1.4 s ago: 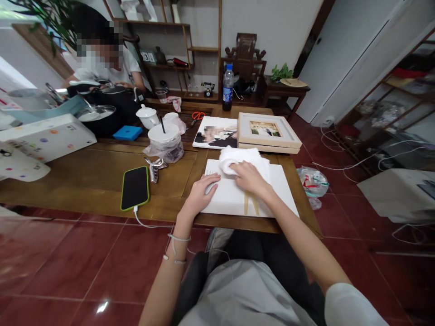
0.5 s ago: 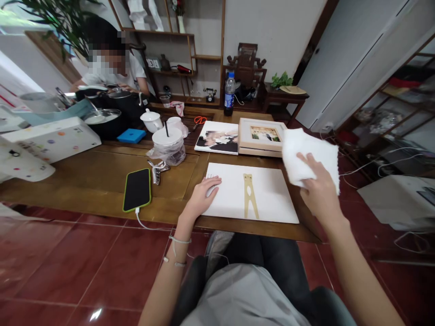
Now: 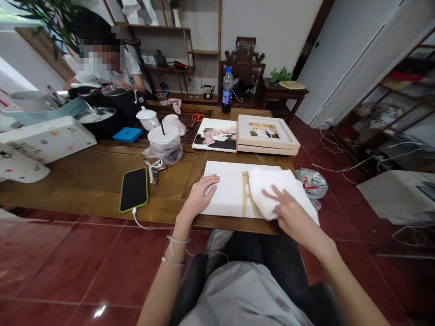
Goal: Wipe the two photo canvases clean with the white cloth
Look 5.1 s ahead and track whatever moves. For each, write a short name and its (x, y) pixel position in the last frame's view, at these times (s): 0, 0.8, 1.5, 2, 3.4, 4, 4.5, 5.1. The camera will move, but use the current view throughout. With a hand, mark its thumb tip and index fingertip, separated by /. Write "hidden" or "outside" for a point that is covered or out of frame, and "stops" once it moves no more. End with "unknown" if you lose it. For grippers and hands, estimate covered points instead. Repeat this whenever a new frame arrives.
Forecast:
white cloth: (280, 192) (268, 172) (275, 194) (258, 170) (256, 213) (246, 184) (247, 203) (227, 165)
right hand: (287, 216)/(275, 222) (260, 185)/(250, 181) (284, 221)/(263, 214) (251, 190)/(242, 191) (247, 246)/(239, 248) (230, 198)/(224, 194) (261, 224)/(258, 227) (228, 178)/(216, 176)

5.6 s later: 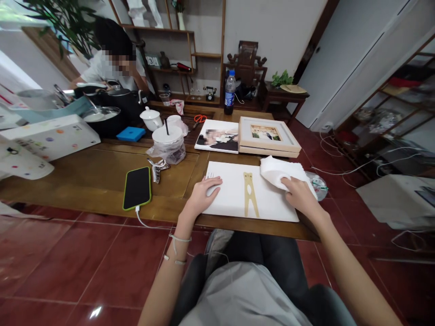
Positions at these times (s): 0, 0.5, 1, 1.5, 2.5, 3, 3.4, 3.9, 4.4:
white cloth: (285, 176) (280, 181) (275, 186) (277, 192) (276, 202) (263, 174) (269, 213) (261, 171) (259, 211)

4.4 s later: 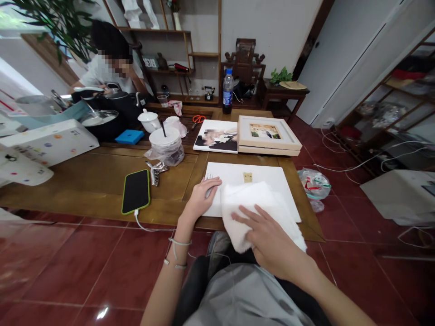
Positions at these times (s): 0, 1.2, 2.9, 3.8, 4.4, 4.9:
white cloth: (259, 212) (244, 224) (311, 193) (287, 214) (269, 178) (270, 203)
right hand: (259, 242)/(246, 248) (276, 245)/(258, 244) (335, 206)/(332, 213) (326, 239)/(307, 240) (275, 199)/(261, 200) (286, 230)/(267, 223)

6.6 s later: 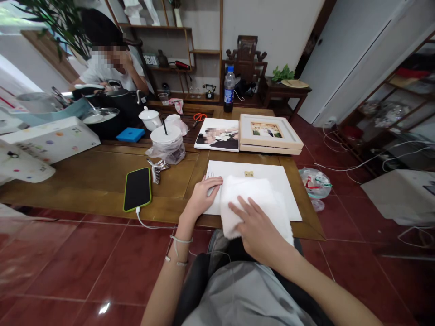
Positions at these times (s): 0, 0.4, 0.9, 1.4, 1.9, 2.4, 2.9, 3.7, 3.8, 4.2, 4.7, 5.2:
white cloth: (254, 205) (249, 181) (243, 208) (294, 177) (232, 166) (282, 168) (311, 211) (288, 207) (292, 218) (278, 176) (277, 192) (275, 190)
left hand: (219, 186)/(226, 184) (218, 185)/(226, 183) (215, 182)/(221, 171) (222, 189)/(226, 182) (223, 189)/(226, 185) (222, 189)/(226, 183) (223, 189)/(226, 184) (222, 189)/(226, 184) (222, 189)/(226, 184) (222, 189)/(226, 183) (220, 188)/(226, 180) (220, 186)/(225, 177)
right hand: (246, 232)/(236, 231) (259, 202)/(244, 196) (234, 232)/(226, 234) (291, 188)/(297, 195) (239, 181)/(225, 178) (288, 186)/(275, 179) (342, 226)/(332, 231) (299, 235)/(286, 240) (306, 248)/(293, 254) (282, 192)/(270, 191) (281, 218)/(268, 220) (273, 200)/(268, 205)

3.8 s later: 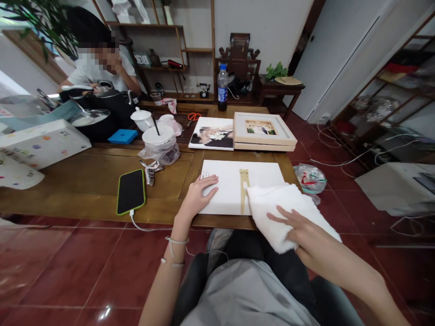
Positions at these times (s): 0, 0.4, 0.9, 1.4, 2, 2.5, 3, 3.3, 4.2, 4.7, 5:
white cloth: (287, 214) (273, 173) (273, 189) (270, 187) (256, 184) (260, 181) (251, 184) (256, 210) (248, 212) (247, 175) (233, 199)
left hand: (218, 188)/(222, 183) (218, 188)/(222, 182) (216, 187)/(222, 179) (215, 185)/(221, 176) (214, 187)/(221, 178) (214, 187)/(221, 177) (213, 187)/(221, 177) (214, 187)/(221, 177) (209, 186)/(221, 178) (212, 184)/(220, 175) (209, 182)/(216, 171)
right hand: (301, 243)/(289, 250) (278, 189)/(266, 188) (277, 215)/(264, 217) (268, 198)/(264, 202) (258, 212)/(245, 212) (260, 194)/(248, 191) (254, 209)/(241, 211) (265, 240)/(249, 244) (242, 241)/(232, 243) (232, 191)/(226, 184) (215, 221)/(209, 217)

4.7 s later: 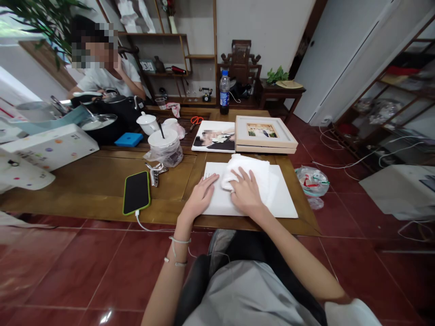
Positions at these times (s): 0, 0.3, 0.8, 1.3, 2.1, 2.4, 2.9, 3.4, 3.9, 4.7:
white cloth: (247, 177) (234, 200) (246, 181) (228, 165) (282, 196) (279, 154) (285, 214) (270, 171) (265, 196) (258, 173)
right hand: (233, 192)/(227, 186) (216, 222)/(210, 218) (253, 202)/(242, 199) (230, 176)/(221, 173) (312, 211)/(296, 212) (280, 181)/(269, 183) (295, 239)/(283, 244) (265, 185)/(257, 180) (273, 227)/(255, 227) (253, 193)/(240, 190)

